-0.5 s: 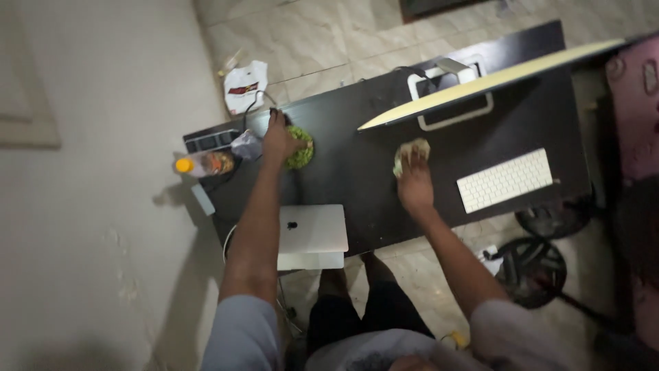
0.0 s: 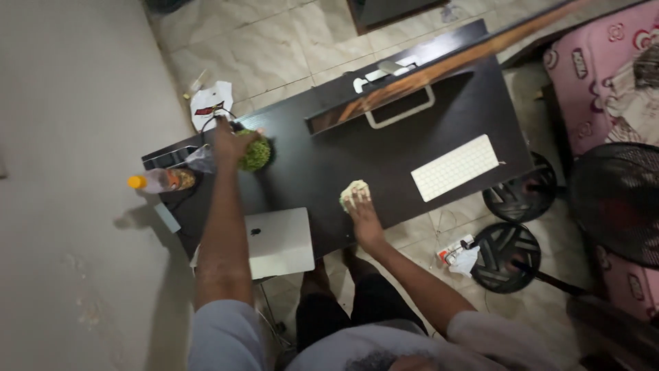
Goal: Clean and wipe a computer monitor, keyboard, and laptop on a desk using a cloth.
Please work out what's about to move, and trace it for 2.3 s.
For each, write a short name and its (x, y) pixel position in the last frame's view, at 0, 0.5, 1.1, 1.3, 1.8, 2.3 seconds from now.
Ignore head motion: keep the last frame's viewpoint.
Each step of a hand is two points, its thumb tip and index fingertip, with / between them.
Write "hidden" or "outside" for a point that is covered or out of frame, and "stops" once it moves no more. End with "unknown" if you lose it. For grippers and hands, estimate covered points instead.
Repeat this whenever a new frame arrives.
pale yellow cloth: (354, 195) (377, 161) (373, 194) (349, 193) (339, 213) (337, 263)
small round green potted plant: (251, 150) (259, 162) stops
left hand: (261, 133)/(221, 116) (290, 212)/(283, 194) (342, 307)/(347, 300) (328, 315)/(334, 303) (309, 326)/(317, 317) (310, 268)/(312, 265)
right hand: (360, 217)/(346, 197) (380, 182)/(368, 164) (381, 198)/(369, 196) (358, 206)/(350, 194) (347, 227)/(340, 217) (348, 261)/(341, 257)

